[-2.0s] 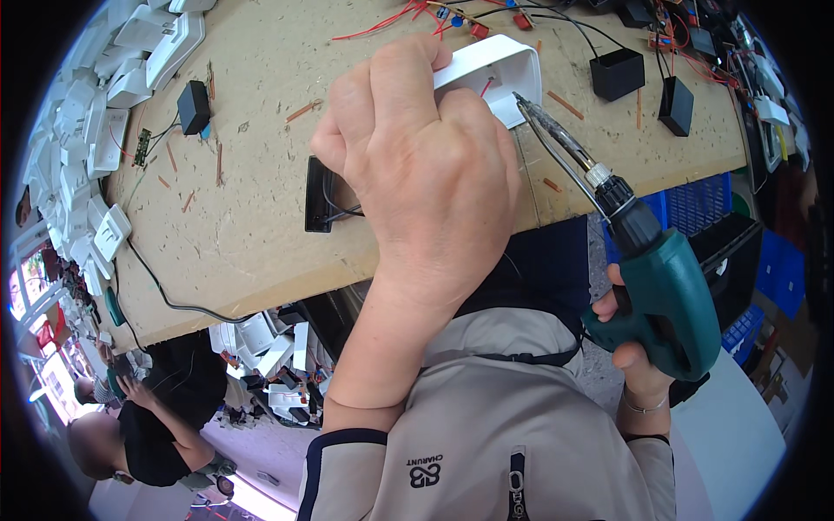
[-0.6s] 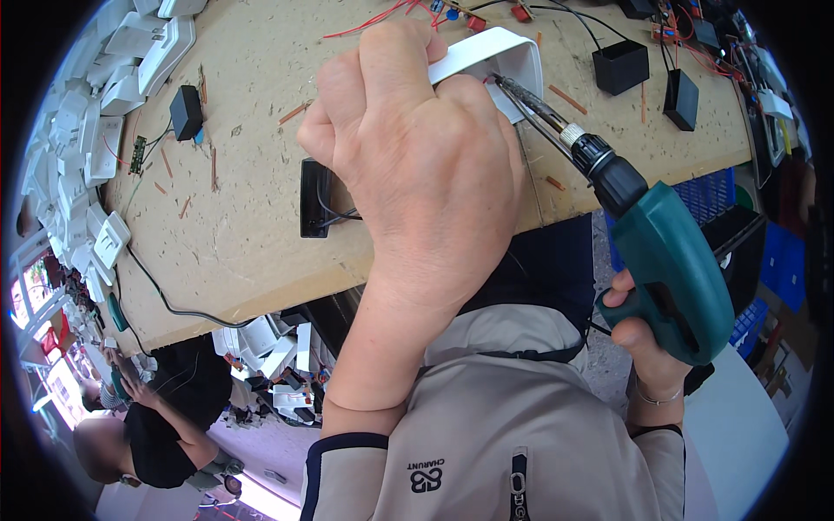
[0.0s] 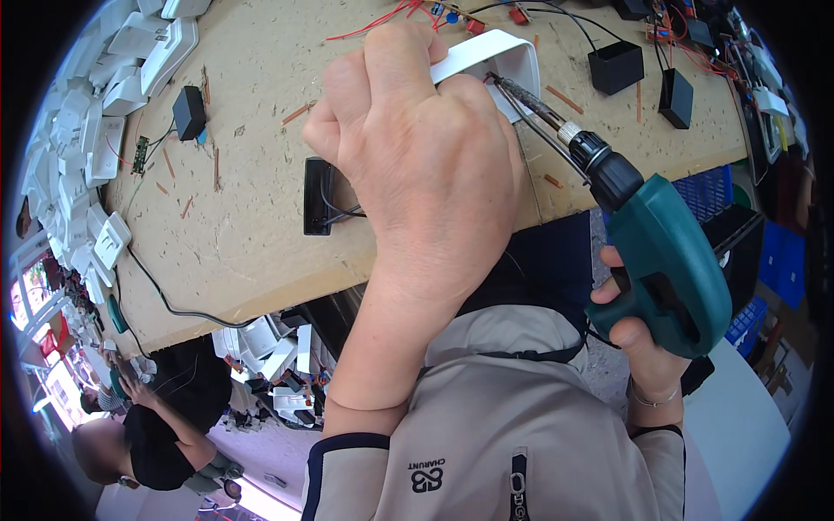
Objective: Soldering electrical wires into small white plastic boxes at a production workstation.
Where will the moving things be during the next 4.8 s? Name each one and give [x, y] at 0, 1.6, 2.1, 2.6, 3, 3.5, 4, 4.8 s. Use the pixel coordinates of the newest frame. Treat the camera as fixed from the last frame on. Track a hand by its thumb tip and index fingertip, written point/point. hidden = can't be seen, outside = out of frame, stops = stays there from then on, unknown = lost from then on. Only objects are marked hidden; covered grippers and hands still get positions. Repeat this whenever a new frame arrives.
green soldering gun: [650, 228] [656, 232] [651, 225] [652, 234] [649, 228] [652, 229] [665, 252] [677, 267]
right hand: [608, 341]/[639, 232] [618, 344]/[635, 236] [614, 336]/[628, 241] [612, 350]/[638, 233] [614, 346]/[634, 228] [618, 344]/[637, 223] [627, 359]/[644, 240] [638, 370]/[646, 256]

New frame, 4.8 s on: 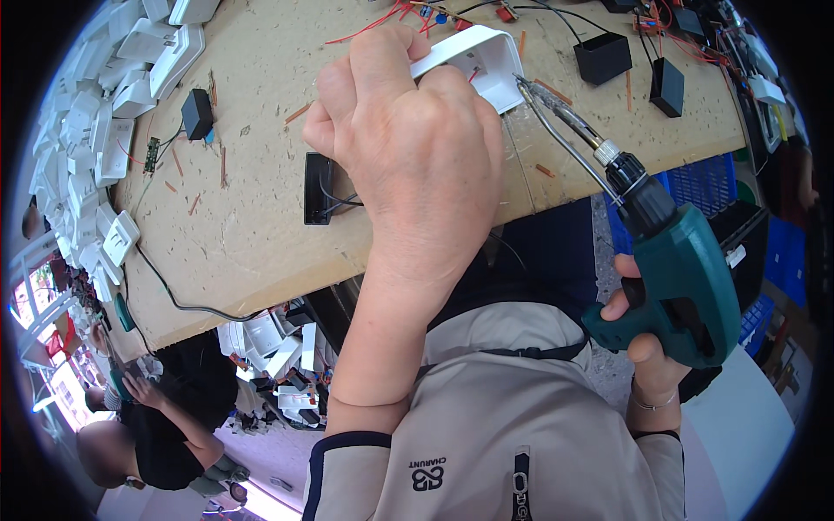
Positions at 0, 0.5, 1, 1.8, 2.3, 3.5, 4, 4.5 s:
green soldering gun: [674, 253] [674, 263] [683, 271] [704, 251] [697, 248] [654, 212] [655, 201] [656, 200]
white plastic box: [469, 70] [460, 80] [442, 86] [442, 86] [442, 86] [467, 74] stops
black capacitor with circuit board and red wires: [319, 189] [311, 206] [321, 183] [329, 187] stops
left hand: [457, 94]/[452, 85] [445, 117]/[437, 95] [413, 270]/[438, 241] [485, 153]/[489, 130] [488, 146]/[489, 135] [453, 84]/[450, 80] stops
right hand: [636, 358]/[643, 244] [643, 362]/[648, 250] [645, 370]/[654, 253] [677, 345]/[679, 229] [672, 356]/[672, 233] [621, 324]/[648, 210] [613, 313]/[649, 205] [614, 306]/[648, 205]

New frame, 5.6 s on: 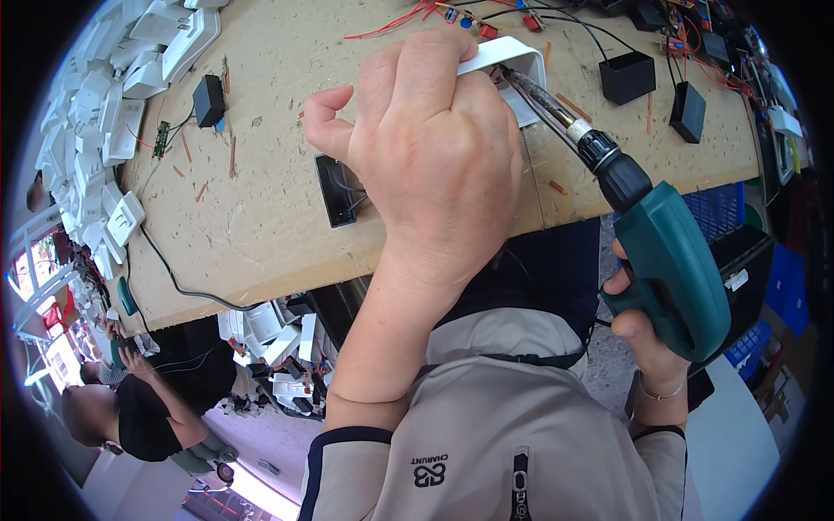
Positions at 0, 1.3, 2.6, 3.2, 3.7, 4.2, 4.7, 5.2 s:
green soldering gun: [658, 233] [657, 243] [641, 242] [641, 243] [644, 239] [647, 237] [663, 268] [682, 278]
right hand: [603, 333]/[651, 226] [601, 352]/[640, 242] [581, 325]/[630, 238] [579, 335]/[634, 230] [584, 331]/[632, 233] [588, 330]/[634, 236] [601, 364]/[625, 273] [609, 376]/[639, 266]

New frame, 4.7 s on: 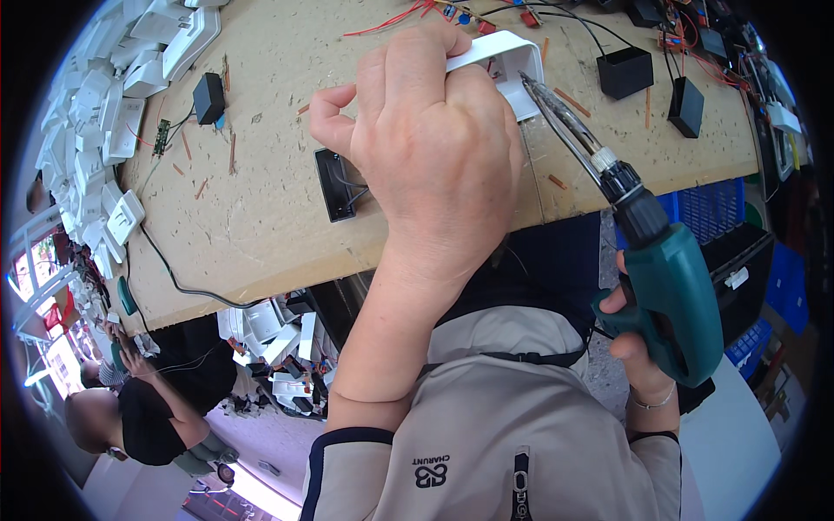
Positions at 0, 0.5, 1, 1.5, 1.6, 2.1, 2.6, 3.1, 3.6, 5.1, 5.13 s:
green soldering gun: [665, 263] [683, 274] [692, 268] [752, 267] [757, 247] [740, 215] [734, 234] [737, 232] [730, 263] [601, 75] [596, 70]
white plastic box: [490, 76] [487, 77] [488, 79] [298, 180] [198, 291] [267, 388] hidden hidden hidden hidden hidden
white plastic box: [125, 216] [125, 216] [125, 216] hidden hidden hidden [133, 209] [237, 186] [391, 83] [399, 93] [399, 93]
black capacitor with circuit board and red wires: [336, 184] [336, 184] [336, 191] [322, 239] [267, 352] hidden hidden hidden hidden hidden hidden
black capacitor with circuit board and red wires: [208, 99] [208, 99] [208, 99] [208, 99] [208, 99] [208, 99] [208, 99] [208, 99] [208, 99] [286, 257] [288, 257]
left hand: [472, 87]/[472, 83] [472, 87]/[472, 84] [476, 114]/[469, 73] [327, 245]/[237, 174] [237, 349]/[186, 276] [270, 380]/[256, 382] [126, 224]/[110, 195] [243, 212]/[203, 105] [402, 66]/[415, 39] [420, 199]/[432, 174] [426, 192]/[434, 167]
right hand: [604, 361]/[627, 269] [611, 373]/[640, 262] [638, 361]/[664, 249] [722, 338]/[723, 232] [735, 322]/[723, 212] [729, 297]/[708, 185] [714, 304]/[712, 211] [712, 302]/[715, 205] [698, 340]/[712, 234] [656, 161]/[556, 55] [646, 151]/[547, 50]

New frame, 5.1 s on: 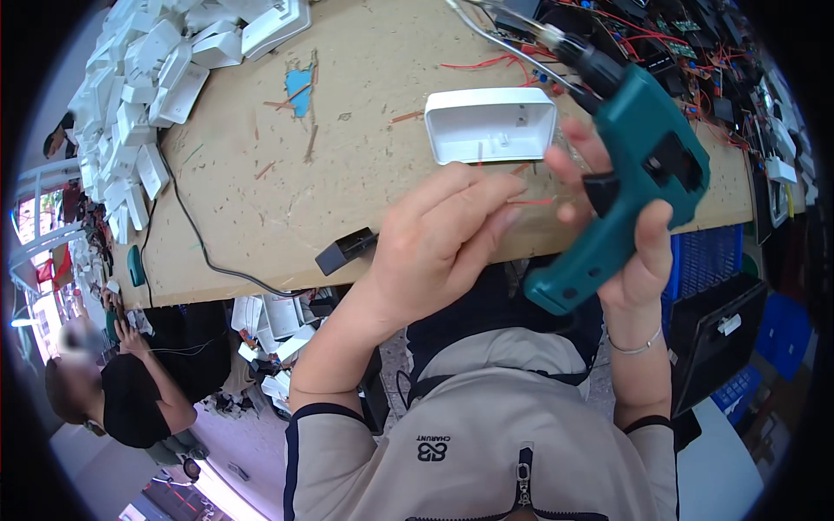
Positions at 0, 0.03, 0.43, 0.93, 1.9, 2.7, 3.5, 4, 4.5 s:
green soldering gun: [641, 141] [639, 137] [634, 130] [658, 166] [675, 303] [658, 265] [687, 302] [693, 298] [660, 291]
white plastic box: [490, 125] [490, 125] [490, 125] [490, 125] [513, 122] [519, 118] [507, 123] stops
black capacitor with circuit board and red wires: [347, 250] [348, 251] [362, 249] [361, 247] [361, 221] [364, 201] [373, 201] [381, 203] [370, 203]
left hand: [500, 214]/[518, 195] [504, 209]/[519, 190] [527, 206]/[529, 198] [541, 227]/[537, 222] [508, 137]/[504, 129] [515, 129]/[508, 120] [528, 183]/[531, 168] [521, 162]/[526, 144] [499, 126]/[498, 118]
right hand: [673, 203]/[608, 120] [668, 195]/[603, 114] [663, 180]/[600, 104] [596, 241]/[621, 141] [624, 361]/[653, 292] [613, 333]/[637, 262] [642, 362]/[653, 295] [649, 362]/[663, 291] [615, 359]/[634, 286]

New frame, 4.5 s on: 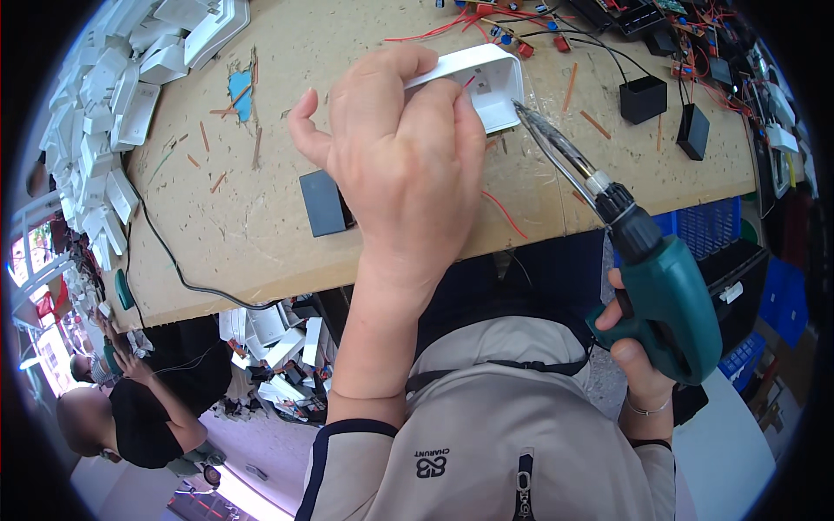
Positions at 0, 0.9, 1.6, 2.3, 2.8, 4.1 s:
green soldering gun: [659, 277] [650, 241] [649, 220] [646, 225] [648, 230] [658, 259]
right hand: [609, 356]/[629, 270] [599, 331]/[624, 239] [598, 300]/[620, 243] [587, 310]/[640, 223] [586, 329]/[626, 232] [605, 341]/[627, 251]

